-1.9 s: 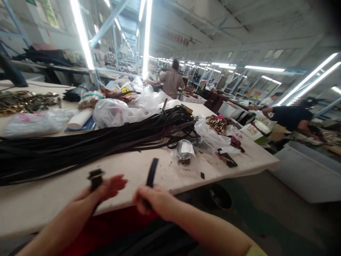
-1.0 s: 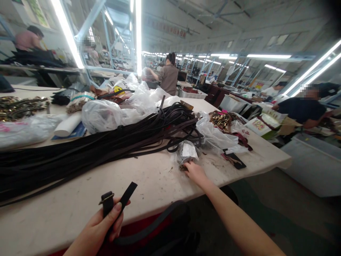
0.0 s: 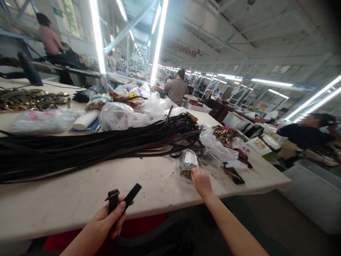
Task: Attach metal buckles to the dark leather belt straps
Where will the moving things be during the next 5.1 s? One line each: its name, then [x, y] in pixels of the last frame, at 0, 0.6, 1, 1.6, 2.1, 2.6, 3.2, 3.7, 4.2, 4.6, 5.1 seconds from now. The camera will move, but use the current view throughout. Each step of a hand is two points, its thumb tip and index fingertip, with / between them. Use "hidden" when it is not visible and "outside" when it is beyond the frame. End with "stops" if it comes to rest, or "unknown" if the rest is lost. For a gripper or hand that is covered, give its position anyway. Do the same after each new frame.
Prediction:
dark leather strap with buckle: [113, 204] [123, 203] [135, 194] [136, 193] [134, 194] [133, 195] [134, 197] [134, 197] [129, 198] [127, 199] [124, 201]
brass swivel clasp: [191, 173] [189, 172] [181, 175] [152, 191] [149, 194] [148, 193] [147, 193] [147, 194] [146, 195] stops
left hand: [130, 201]/[129, 204] [138, 202]/[135, 207] [152, 194]/[146, 197] [147, 193]/[146, 196] [145, 192]/[143, 199] [144, 198]/[142, 201] [146, 193]/[146, 200] [147, 195]/[144, 199] [145, 195]/[144, 199] [144, 198]/[143, 199] [143, 198]/[142, 201]
right hand: [194, 172]/[193, 174] [191, 175]/[190, 170] [182, 178]/[181, 171] [153, 194]/[151, 189] [148, 195]/[148, 197] [150, 196]/[148, 191] [148, 198]/[145, 194] [148, 197]/[147, 198] [148, 199]/[144, 197] [146, 203]/[142, 200] [148, 201]/[142, 200]

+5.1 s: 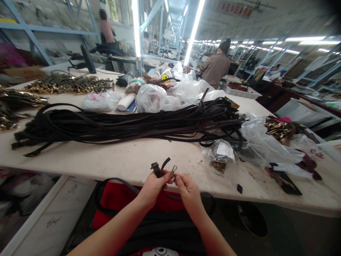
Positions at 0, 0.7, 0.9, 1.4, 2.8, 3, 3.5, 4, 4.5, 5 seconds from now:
brass swivel clasp: [174, 173] [172, 176] [174, 179] [173, 181] stops
left hand: [173, 174]/[171, 176] [171, 172]/[167, 175] [172, 173]/[169, 177] [173, 177]/[170, 178] [173, 179]/[174, 175] [173, 180]/[174, 175] [170, 180]/[170, 176] [171, 180]/[170, 177] [173, 181]/[172, 178] [172, 182]/[173, 181]
right hand: [178, 178]/[171, 176] [170, 181]/[173, 183] [177, 175]/[174, 180] [175, 177]/[174, 180] [174, 178]/[172, 179] [174, 179]/[172, 179] [175, 183]/[170, 178] [174, 182]/[174, 183] [173, 181]/[173, 181] [174, 181]/[170, 178]

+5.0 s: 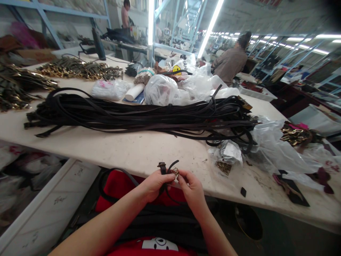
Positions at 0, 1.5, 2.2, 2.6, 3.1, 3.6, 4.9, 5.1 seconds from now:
left hand: [177, 177]/[178, 176] [180, 181]/[179, 180] [177, 176]/[177, 176] [177, 175]/[176, 174] [177, 177]/[177, 175] [178, 179]/[176, 181] [174, 174]/[172, 181] [173, 173]/[170, 177]
right hand: [179, 176]/[175, 172] [175, 180]/[172, 173] [177, 180]/[174, 170] [176, 180]/[174, 172] [179, 179]/[173, 175] [178, 179]/[175, 169] [176, 176]/[171, 172] [174, 179]/[169, 177]

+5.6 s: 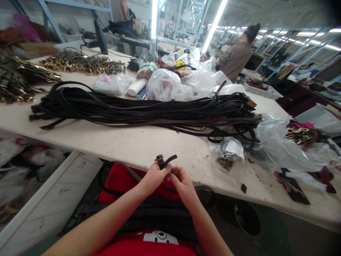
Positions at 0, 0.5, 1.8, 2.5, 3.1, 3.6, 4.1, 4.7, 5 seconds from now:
dark leather strap with buckle: [161, 164] [165, 169] [161, 168] [165, 170] [169, 173] [163, 168] [166, 168] stops
brass swivel clasp: [172, 172] [175, 173] [175, 171] [174, 170] [177, 177] [175, 171] [176, 170] [176, 167] [176, 167]
left hand: [172, 165]/[170, 169] [174, 170]/[173, 172] [173, 172]/[170, 177] [176, 171]/[173, 178] [175, 174]/[174, 177] [174, 169]/[173, 178] [176, 170]/[172, 180] [178, 167]/[174, 179] [179, 167]/[175, 178]
right hand: [171, 174]/[170, 171] [179, 169]/[179, 172] [174, 175]/[173, 165] [178, 170]/[174, 168] [177, 172]/[172, 171] [181, 168]/[177, 166] [175, 171]/[174, 169] [176, 169]/[174, 169] [176, 168]/[175, 169]

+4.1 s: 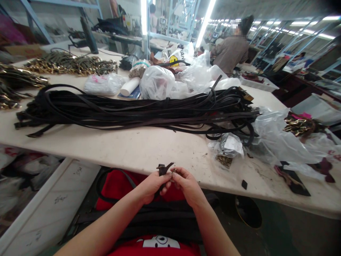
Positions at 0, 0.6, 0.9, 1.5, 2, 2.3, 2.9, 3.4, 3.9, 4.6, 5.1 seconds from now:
dark leather strap with buckle: [163, 171] [164, 169] [164, 170] [166, 174] [161, 168] [160, 166] [152, 163] [148, 167] [152, 168] [160, 171] [156, 169]
brass swivel clasp: [173, 172] [173, 169] [173, 169] [178, 172] [220, 172] [230, 161] [181, 160] [172, 162] [180, 167] [182, 175] [172, 179]
left hand: [174, 172]/[170, 183] [175, 169]/[172, 182] [176, 169]/[173, 181] [178, 174]/[174, 188] [174, 169]/[173, 172] [172, 167]/[171, 170] [165, 163]/[163, 166] [161, 167]/[161, 172] [167, 169]/[165, 173] [174, 173]/[172, 180] [171, 171]/[171, 176]
right hand: [172, 174]/[171, 171] [173, 171]/[171, 171] [173, 171]/[172, 171] [177, 175]/[174, 173] [223, 171]/[222, 172] [229, 159]/[231, 158] [185, 160]/[180, 155] [175, 165]/[175, 165] [181, 161]/[185, 166] [183, 168]/[180, 168] [178, 172]/[172, 170]

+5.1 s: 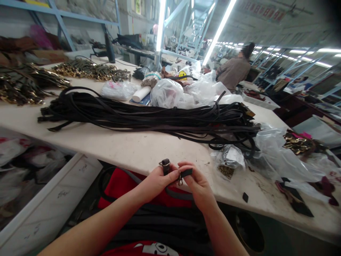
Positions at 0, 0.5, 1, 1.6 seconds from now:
dark leather strap with buckle: [166, 169] [173, 169] [180, 175] [177, 176]
left hand: [180, 171]/[179, 177] [175, 170]/[181, 169] [177, 176]/[173, 173] [177, 177]/[171, 178]
right hand: [186, 173]/[181, 171] [178, 169]/[176, 176] [185, 174]/[180, 174] [181, 178]/[176, 172]

